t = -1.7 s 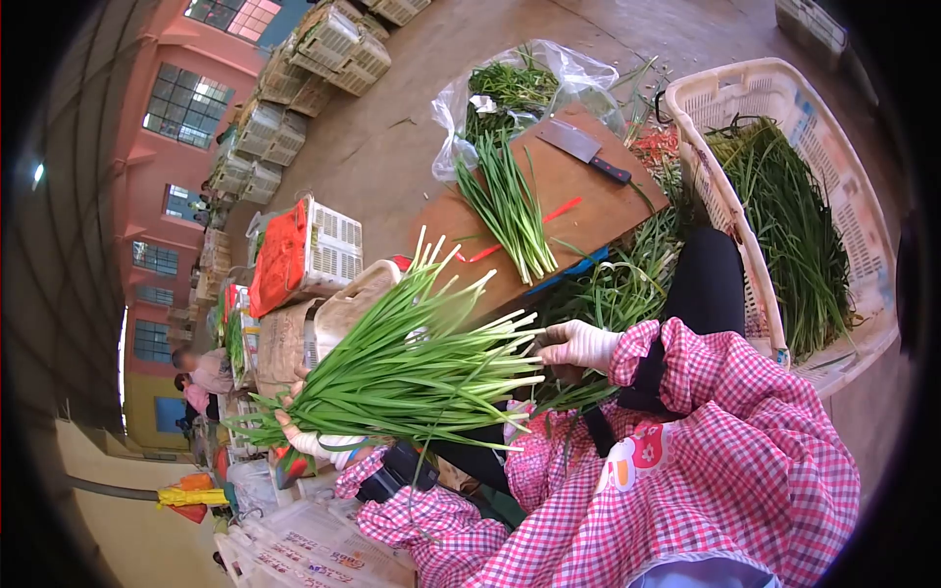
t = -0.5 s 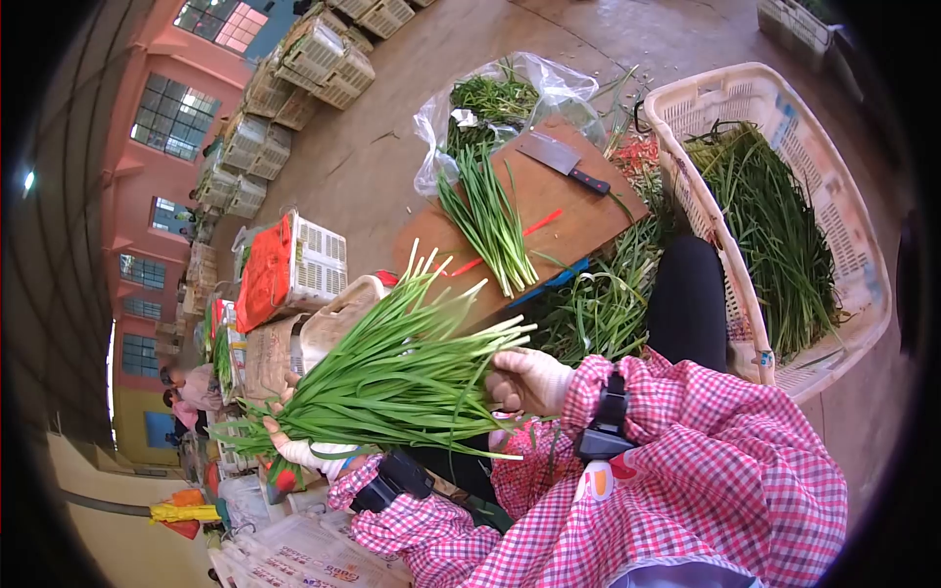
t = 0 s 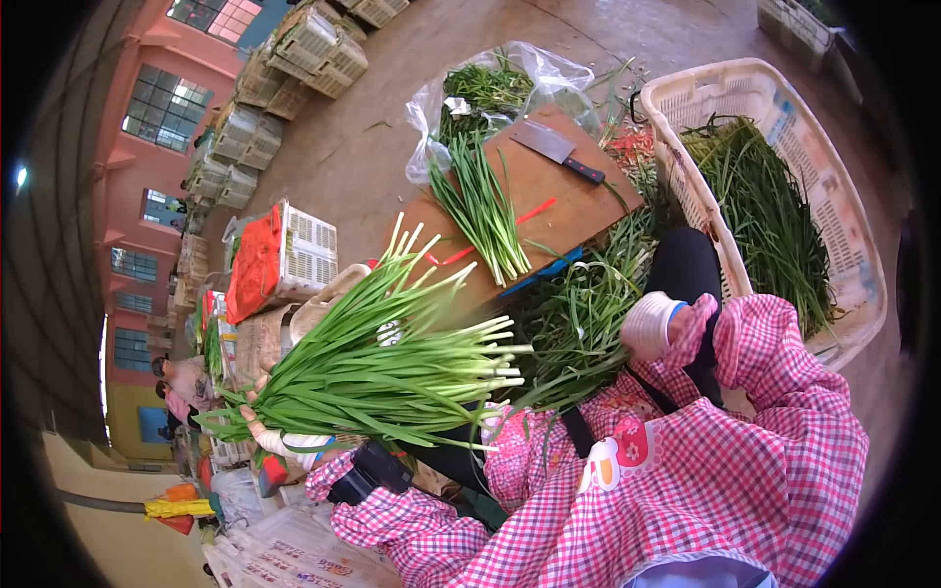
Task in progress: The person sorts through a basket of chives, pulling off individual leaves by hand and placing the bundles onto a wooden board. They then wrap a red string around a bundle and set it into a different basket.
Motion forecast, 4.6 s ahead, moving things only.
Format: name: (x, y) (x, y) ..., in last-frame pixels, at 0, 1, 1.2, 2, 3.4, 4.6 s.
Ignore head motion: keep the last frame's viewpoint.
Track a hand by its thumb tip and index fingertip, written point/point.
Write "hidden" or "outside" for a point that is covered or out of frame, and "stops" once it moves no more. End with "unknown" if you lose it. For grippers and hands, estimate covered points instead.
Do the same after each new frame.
large bunch of green chives: (360, 367) (382, 365) (369, 365) (364, 375) (413, 263) (403, 382)
left hand: (246, 405)/(250, 389) (266, 390)/(271, 375) (262, 393)/(264, 380) (253, 414)/(253, 397) (463, 264)/(439, 247) (282, 417)/(295, 402)
right hand: (623, 365)/(630, 357) (588, 357)/(583, 365) (643, 342)/(639, 330) (619, 378)/(623, 369) (446, 325)/(432, 256) (583, 308)/(578, 316)

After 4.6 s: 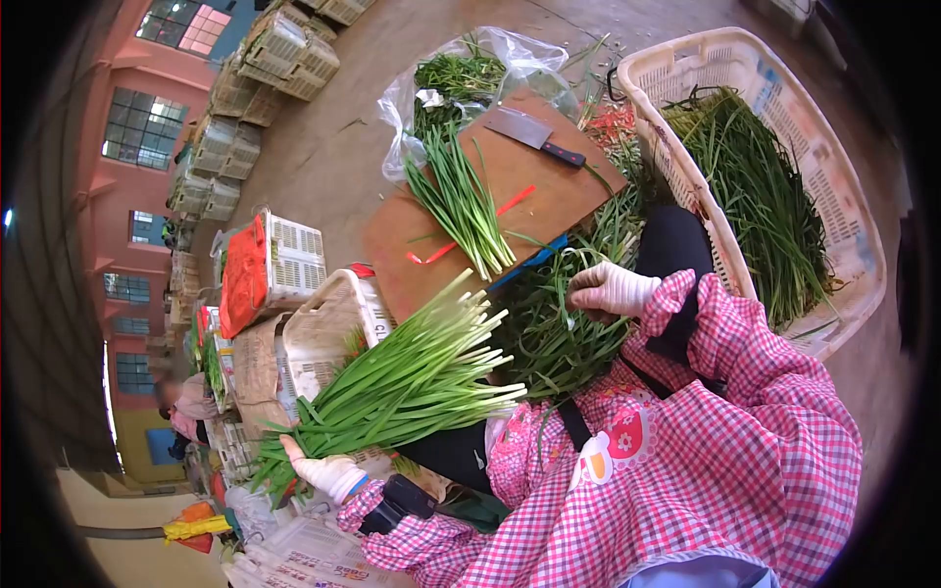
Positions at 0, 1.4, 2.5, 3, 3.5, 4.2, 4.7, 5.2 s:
large bunch of green chives: (394, 390) (411, 442) (423, 441) (425, 441) (437, 443) (416, 440) stops
left hand: (278, 436)/(290, 419) (334, 505)/(335, 488) (352, 501)/(354, 486) (353, 497)/(357, 480) (363, 496)/(364, 477) (331, 485)/(339, 467) stops
right hand: (570, 302)/(566, 310) (460, 397)/(453, 378) (476, 392)/(466, 376) (464, 416)/(458, 412) (621, 334)/(619, 321) (490, 401)/(481, 390) (490, 375)/(481, 372) (474, 392)/(475, 375)

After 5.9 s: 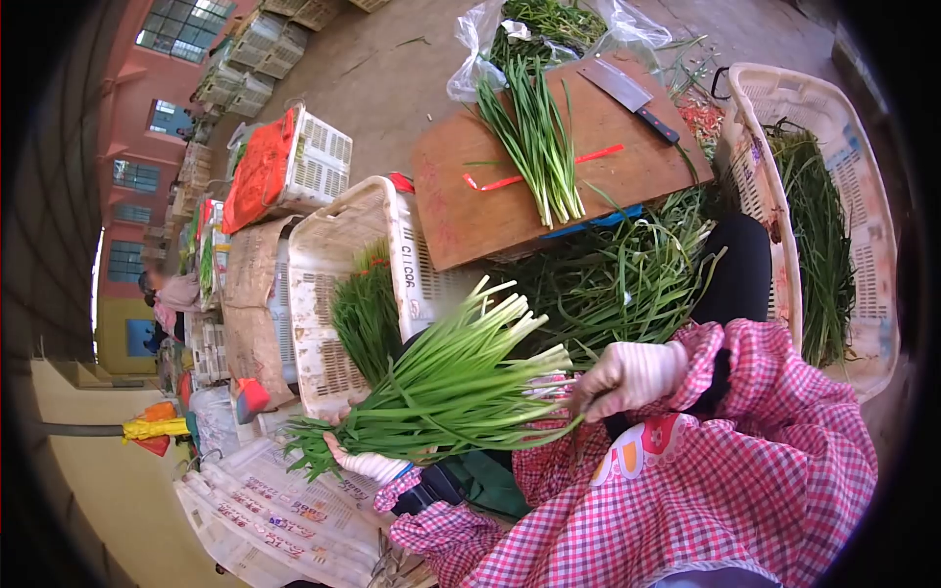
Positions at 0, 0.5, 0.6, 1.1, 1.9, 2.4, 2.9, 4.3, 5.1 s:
left hand: (327, 431)/(334, 416) (325, 425)/(333, 416) (324, 425)/(332, 417) (325, 425)/(331, 412) (309, 435)/(305, 418) (319, 439)/(323, 427) (314, 440)/(309, 429) (321, 435)/(324, 433) (320, 433)/(320, 424)
right hand: (593, 420)/(578, 411) (592, 369)/(582, 357) (557, 376)/(545, 364) (645, 394)/(633, 385) (550, 393)/(544, 377) (674, 370)/(671, 357) (517, 344)/(508, 344) (531, 332)/(526, 321) (498, 343)/(489, 329)

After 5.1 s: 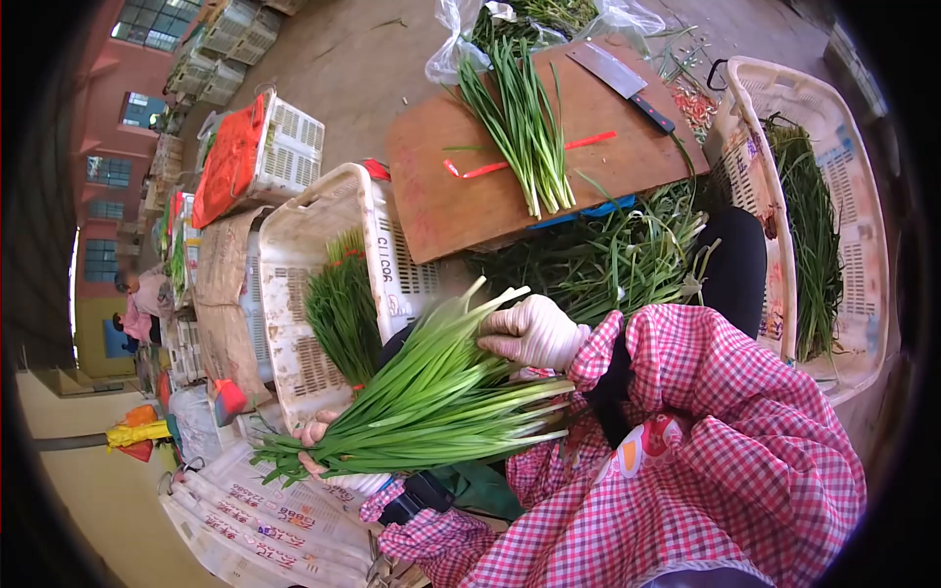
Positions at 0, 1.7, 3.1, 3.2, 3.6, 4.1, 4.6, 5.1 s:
large bunch of green chives: (415, 403) (868, 340) (397, 305) (408, 293) (424, 245) (364, 259) (375, 262) (382, 261)
right hand: (489, 347)/(478, 332) (831, 252)/(817, 247) (631, 250)/(613, 234) (656, 256)/(633, 243) (717, 267)/(711, 264) (630, 362)/(625, 321) (624, 364)/(625, 351) (608, 326)/(591, 289)

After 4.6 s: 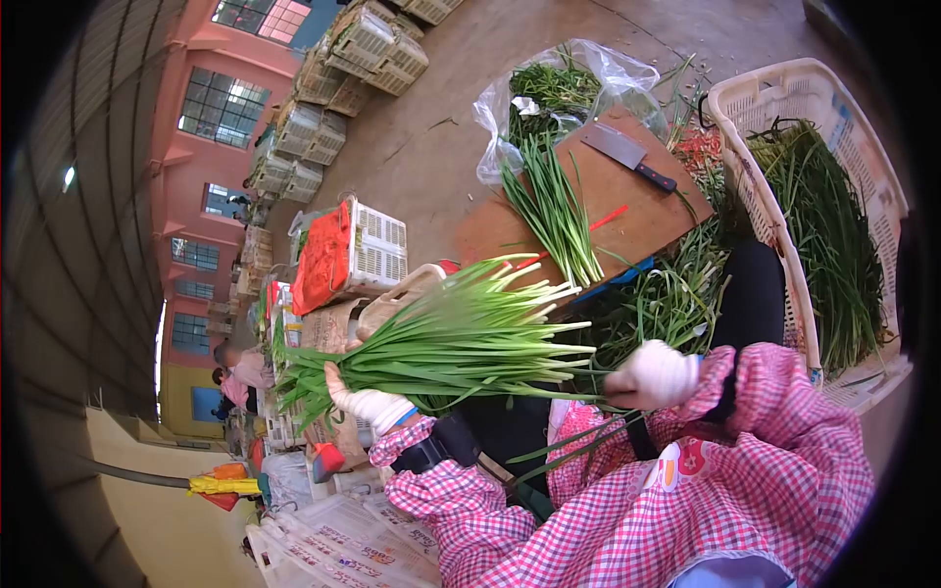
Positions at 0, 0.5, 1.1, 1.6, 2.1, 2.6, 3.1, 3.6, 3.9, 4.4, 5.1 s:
large bunch of green chives: (438, 341) (446, 340) (451, 344) (458, 346) (424, 340) (410, 360) (418, 363) (428, 365) (423, 380) (426, 383) (423, 389)
left hand: (324, 363)/(338, 351) (322, 368)/(338, 352) (331, 365)/(350, 344) (353, 346)/(370, 334) (328, 359)/(342, 344) (295, 397)/(303, 380) (293, 385)/(299, 377) (288, 396)/(279, 390) (290, 364)/(286, 385) (290, 397)/(293, 380) (296, 388)/(288, 400)
right hand: (623, 398)/(625, 388) (588, 369)/(578, 345) (573, 356)/(578, 336) (572, 350)/(565, 344) (667, 385)/(661, 380) (661, 356)/(647, 330) (586, 468)/(548, 444) (566, 360)/(545, 335) (591, 461)/(563, 441) (607, 348)/(599, 327) (671, 394)/(657, 388)

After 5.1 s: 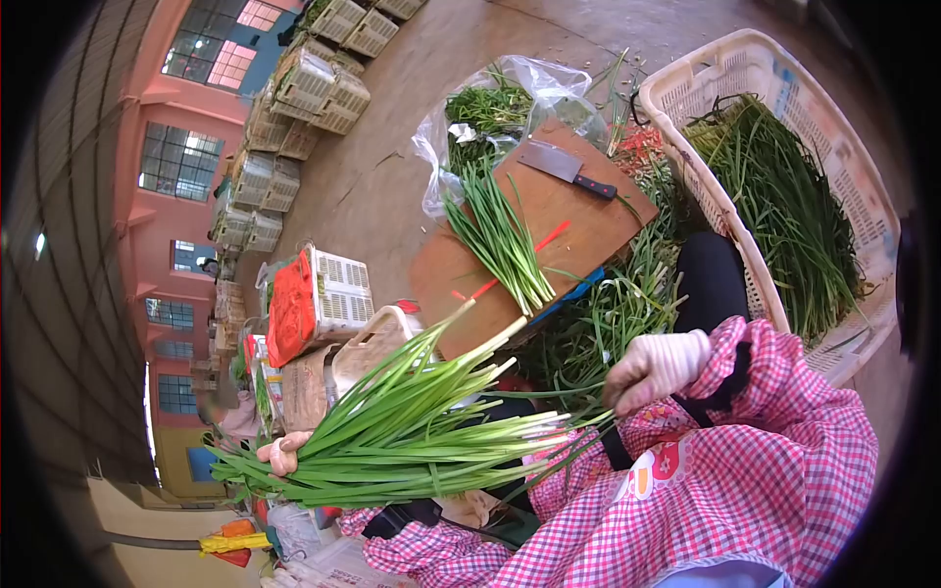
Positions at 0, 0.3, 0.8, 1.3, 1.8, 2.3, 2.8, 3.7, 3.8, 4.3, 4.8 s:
large bunch of green chives: (390, 434) (381, 453) (404, 471) (409, 477) (412, 502) (398, 498) (399, 503) (339, 391) (349, 377) (557, 285) (621, 238)
left hand: (273, 447)/(268, 460) (271, 491)/(264, 483) (271, 509)/(267, 501) (283, 524)/(273, 505) (296, 564)/(280, 552) (280, 552)/(264, 540) (282, 555)/(265, 541) (330, 382)/(326, 380) (346, 393)/(345, 380) (288, 473)/(262, 394) (506, 361)/(477, 319)
right hand: (624, 412)/(610, 407) (620, 356)/(607, 343) (527, 412)/(512, 395) (532, 384)/(516, 365) (591, 406)/(582, 411) (627, 360)/(606, 343) (548, 397)/(539, 387) (472, 466)/(437, 355) (458, 461)/(439, 349) (570, 248)/(519, 224) (653, 182)/(607, 192)

